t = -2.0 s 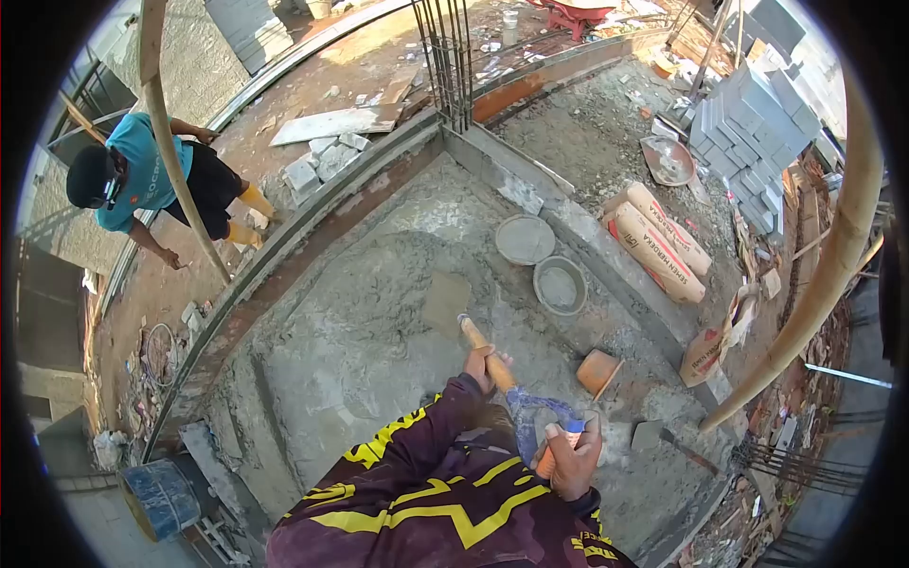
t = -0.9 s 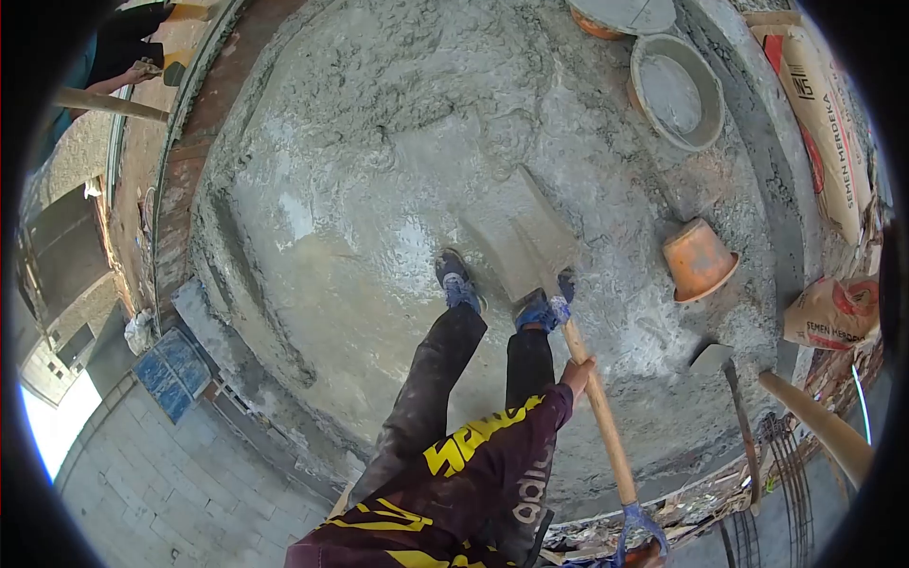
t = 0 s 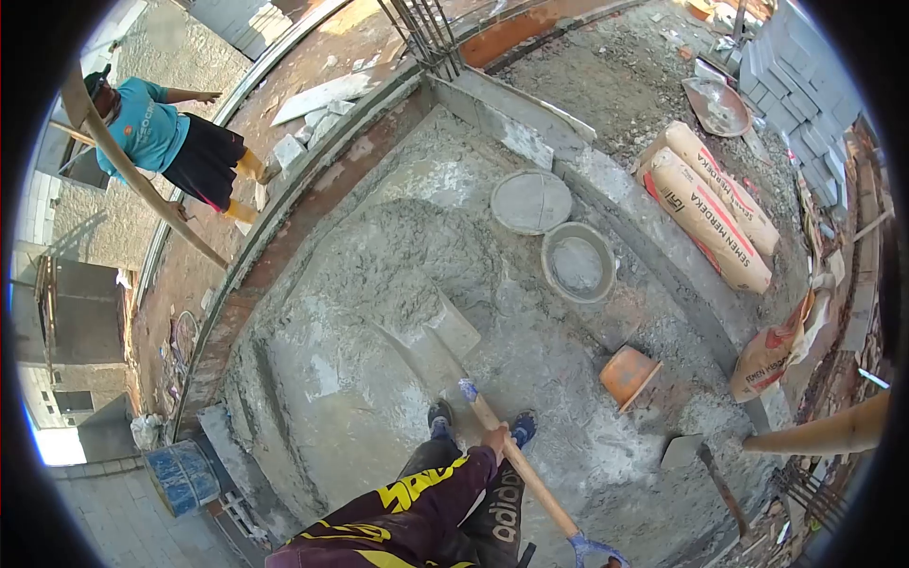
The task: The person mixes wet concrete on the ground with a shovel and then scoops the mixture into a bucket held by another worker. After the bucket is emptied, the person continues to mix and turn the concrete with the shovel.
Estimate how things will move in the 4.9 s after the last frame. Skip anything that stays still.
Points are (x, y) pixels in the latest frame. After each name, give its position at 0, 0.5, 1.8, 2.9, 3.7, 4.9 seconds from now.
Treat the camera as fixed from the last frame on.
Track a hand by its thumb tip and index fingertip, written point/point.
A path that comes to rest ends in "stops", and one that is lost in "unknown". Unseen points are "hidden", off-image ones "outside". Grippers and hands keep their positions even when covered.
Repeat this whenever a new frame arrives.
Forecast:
shovel with wooden shaft and blue D-grip: (500, 437) hidden (402, 253) (456, 126) (541, 456) (550, 339)

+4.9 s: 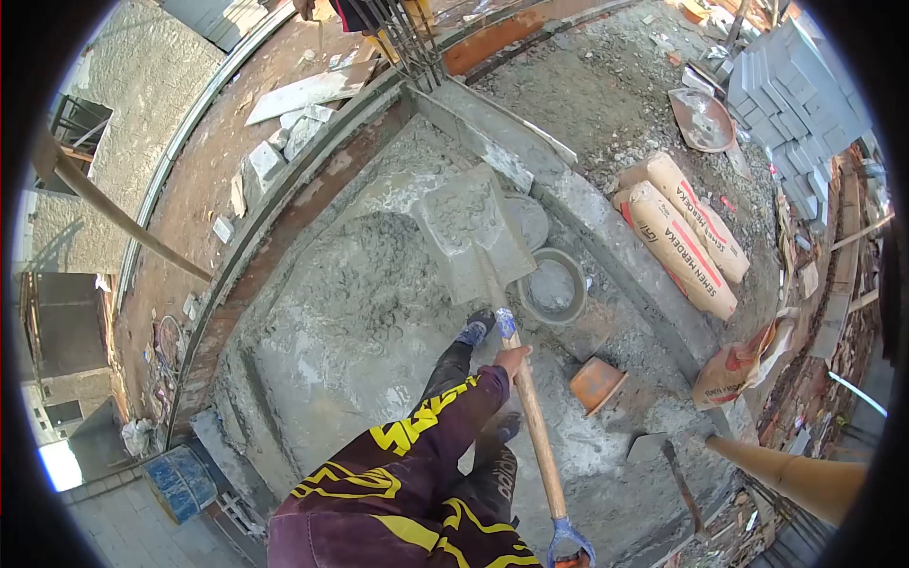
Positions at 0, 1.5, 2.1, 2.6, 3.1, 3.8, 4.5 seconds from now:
shovel with wooden shaft and blue D-grip: (523, 376) (529, 359) (480, 520) (395, 541) outside (326, 563) (325, 523)
left hand: (529, 343)/(526, 349) (525, 320)/(525, 326) (462, 447)/(470, 442) (380, 520)/(396, 501) outside outside (235, 530)/(245, 524)
right hand: (584, 545)/(578, 546) (638, 542)/(637, 541) outside outside outside (410, 517)/(421, 514) (513, 404)/(526, 406)

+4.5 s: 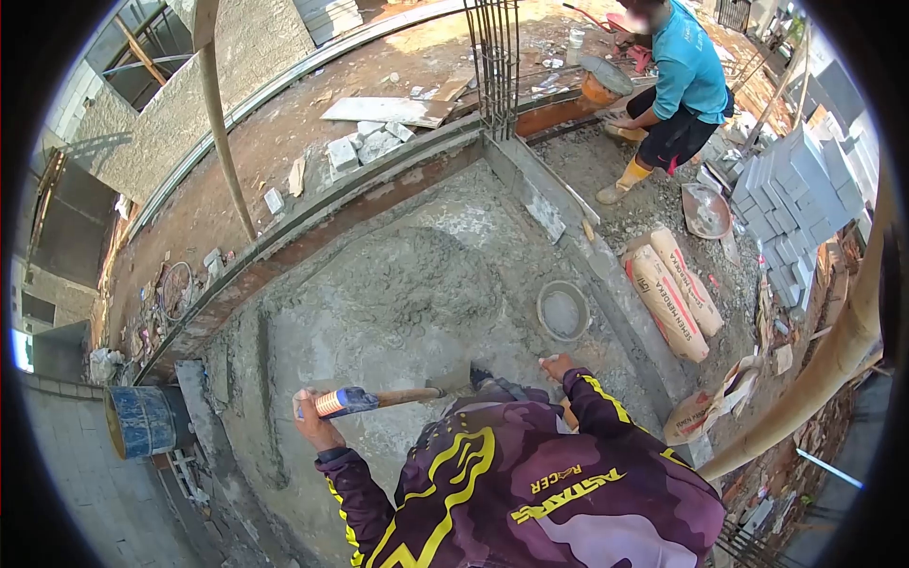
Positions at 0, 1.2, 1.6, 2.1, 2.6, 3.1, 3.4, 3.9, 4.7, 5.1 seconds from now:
shovel with wooden shaft and blue D-grip: (405, 396) (402, 395) (406, 393) (410, 394) (378, 407) (355, 451) (299, 491) (322, 508) (314, 387) (334, 378)
left hand: (302, 393)/(312, 393) (309, 401)/(326, 406) (310, 400)/(326, 405) (311, 401)/(326, 406) (343, 413)/(361, 419) (256, 526)/(274, 530) (245, 560)/(251, 558) outside (270, 450)/(278, 457) (286, 456)/(294, 463)
right hand: (540, 361)/(548, 368) (557, 375)/(566, 380) (559, 372)/(569, 377) (557, 372)/(567, 377) (509, 368)/(513, 371) (386, 404)/(393, 407) (335, 434)/(341, 434) (325, 498)/(329, 499) (325, 374)/(327, 377) (348, 363)/(353, 366)

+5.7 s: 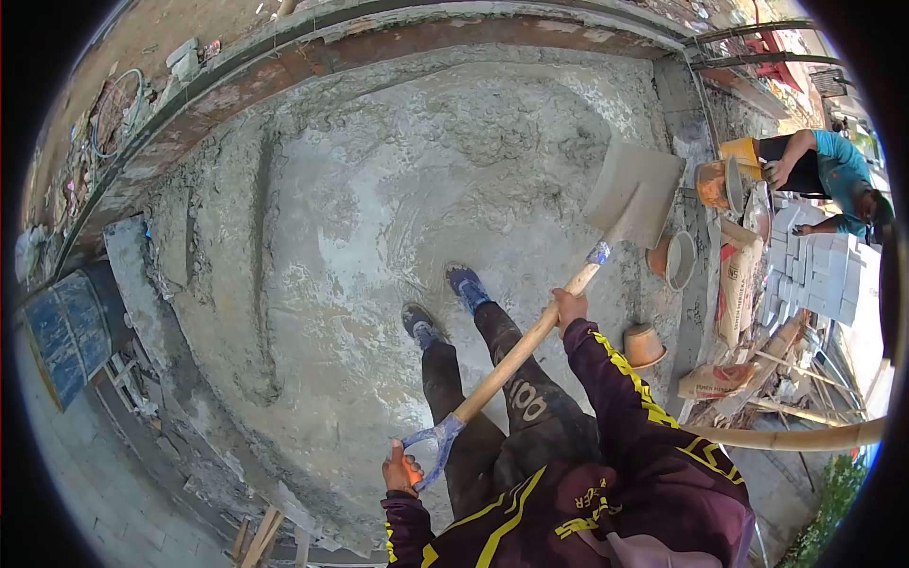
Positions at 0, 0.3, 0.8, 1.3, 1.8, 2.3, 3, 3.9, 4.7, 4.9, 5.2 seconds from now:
shovel with wooden shaft and blue D-grip: (543, 327) (469, 328) (427, 318) (507, 325) (538, 313) (586, 273) (650, 182) (611, 234) (598, 245) (602, 263) (594, 274)
left hand: (396, 440)/(403, 451) (333, 466)/(347, 477) (318, 454)/(335, 466) (401, 450)/(414, 462) (401, 414)/(408, 428) (475, 461)/(496, 450) (596, 359)/(633, 361) (541, 429)/(579, 434) (525, 445)/(556, 455) (531, 464)/(560, 474) (517, 470)/(551, 478)
right hand: (554, 287)/(563, 288) (478, 293)/(479, 298) (424, 295)/(425, 299) (508, 297)/(511, 298) (547, 280)/(554, 282) (577, 244)/(591, 238) (632, 148)/(645, 151) (590, 201)/(609, 193) (584, 227)/(599, 216) (585, 240)/(600, 227) (575, 250)/(590, 239)

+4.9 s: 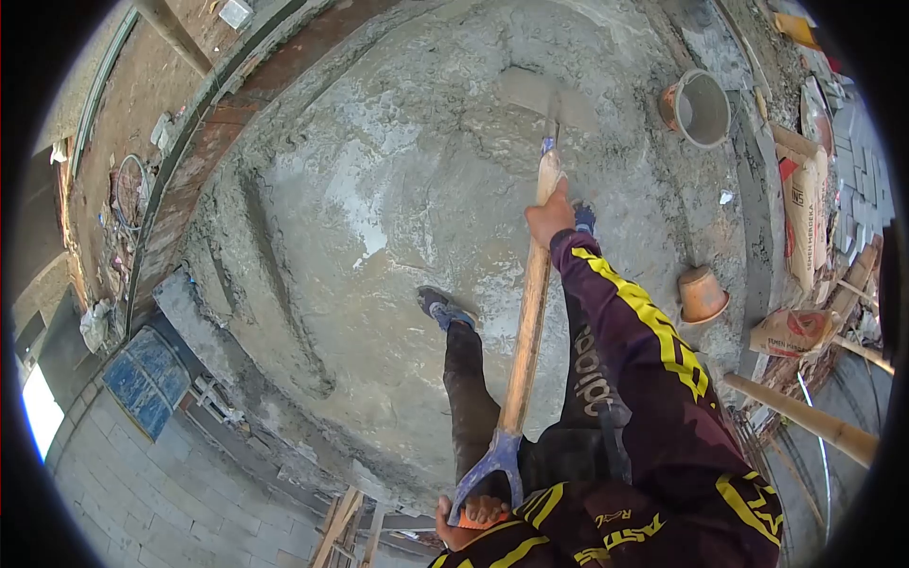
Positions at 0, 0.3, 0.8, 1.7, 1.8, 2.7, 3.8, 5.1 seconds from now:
shovel with wooden shaft and blue D-grip: (541, 241) (535, 257) (492, 327) (463, 270) (470, 277) (638, 213) (426, 351) (614, 237)
left hand: (436, 495)/(468, 511) (426, 497)/(462, 512) (345, 518)/(365, 512) (367, 408)/(385, 413) (378, 418)/(398, 423) (391, 505)/(391, 484) (333, 516)/(342, 511) (401, 474)/(423, 467)
right hand: (535, 205)/(563, 179) (530, 219)/(557, 196) (494, 295)/(504, 279) (463, 244)/(465, 247) (472, 245)/(474, 248) (638, 163)/(633, 168) (420, 322)/(425, 322) (619, 191)/(615, 196)

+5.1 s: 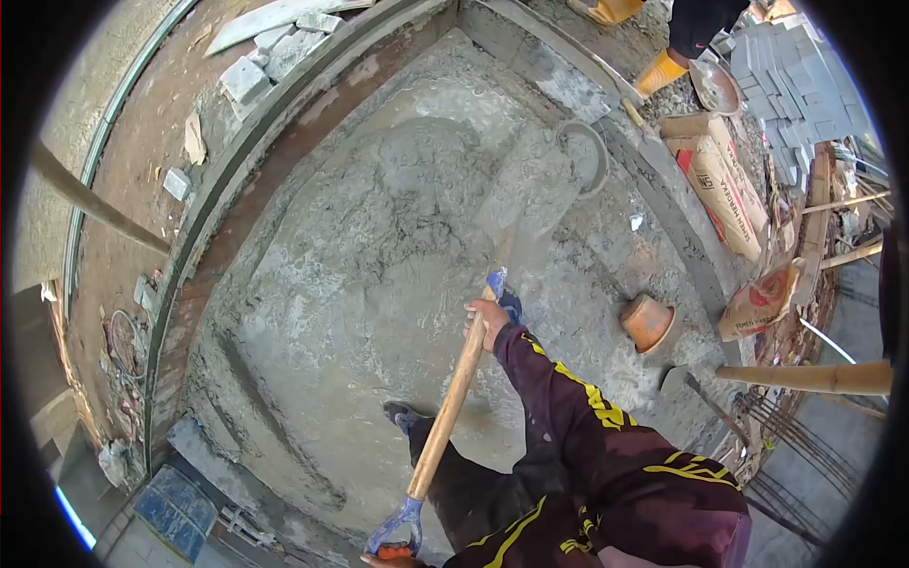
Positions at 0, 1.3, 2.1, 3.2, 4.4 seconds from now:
shovel with wooden shaft and blue D-grip: (473, 345) (417, 479) (458, 394) (592, 357) (379, 363)
left hand: (361, 545)/(383, 541) outside (387, 552)/(397, 550) outside (381, 498)/(398, 494)
right hand: (468, 305)/(470, 308) (404, 456)/(408, 457) (450, 369)/(454, 370) (571, 293)/(571, 295) (366, 343)/(373, 339)

